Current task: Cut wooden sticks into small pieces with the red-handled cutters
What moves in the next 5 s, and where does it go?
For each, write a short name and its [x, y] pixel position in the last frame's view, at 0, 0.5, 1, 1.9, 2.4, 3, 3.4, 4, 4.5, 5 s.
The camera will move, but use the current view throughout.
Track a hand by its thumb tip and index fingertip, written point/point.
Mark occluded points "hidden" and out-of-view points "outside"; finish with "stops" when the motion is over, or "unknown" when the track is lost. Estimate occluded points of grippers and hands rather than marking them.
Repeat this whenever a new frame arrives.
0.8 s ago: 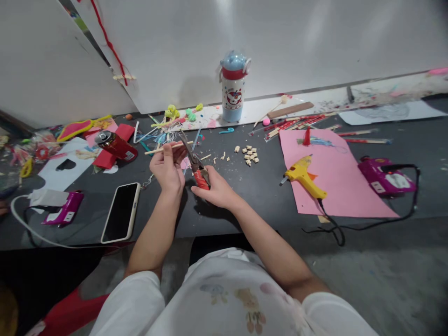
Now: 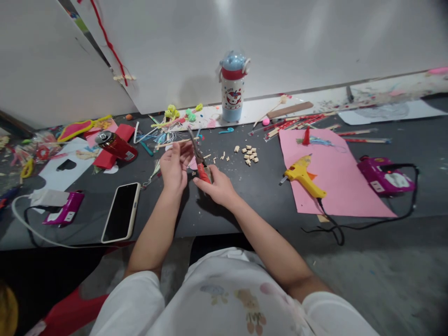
red-handled cutters: [199, 160] [206, 155] [206, 153] [194, 165] [195, 164] [205, 155] [204, 155] [203, 156] [201, 158] [196, 164]
thin wooden stick: [176, 143] [191, 156] [192, 155] [164, 149] [171, 148] [192, 159] [192, 159] [191, 158] [178, 142] [166, 149]
left hand: [179, 143]/[187, 144] [214, 167]/[215, 156] [215, 166]/[215, 156] [170, 146]/[173, 145] [174, 145]/[177, 146] [218, 172]/[219, 158] [218, 171]/[219, 162] [217, 173]/[217, 163] [186, 147]/[189, 140] [172, 144]/[174, 144]
right hand: [194, 180]/[204, 176] [202, 173]/[205, 168] [202, 172]/[206, 169] [191, 190]/[197, 174] [191, 187]/[200, 175] [199, 177]/[205, 166] [200, 177]/[204, 164] [199, 178]/[205, 159] [196, 179]/[203, 171] [192, 187]/[198, 174]

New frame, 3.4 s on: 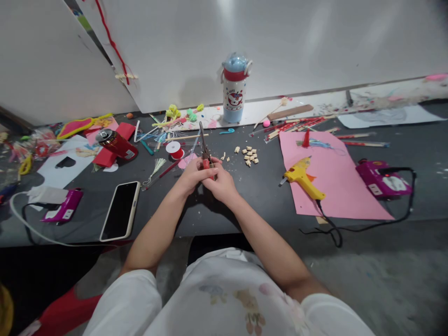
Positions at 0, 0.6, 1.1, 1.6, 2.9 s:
red-handled cutters: [205, 155] [204, 156] [202, 158] [197, 163] [199, 160]
thin wooden stick: [193, 159] [192, 158] [180, 141] [167, 148] [175, 146]
left hand: [219, 171]/[220, 162] [217, 173]/[217, 163] [188, 146]/[190, 139] [173, 144]/[176, 144] [180, 144]/[187, 144]
right hand: [201, 176]/[205, 164] [200, 177]/[206, 159] [197, 179]/[204, 171] [192, 187]/[199, 174] [193, 181]/[202, 175]

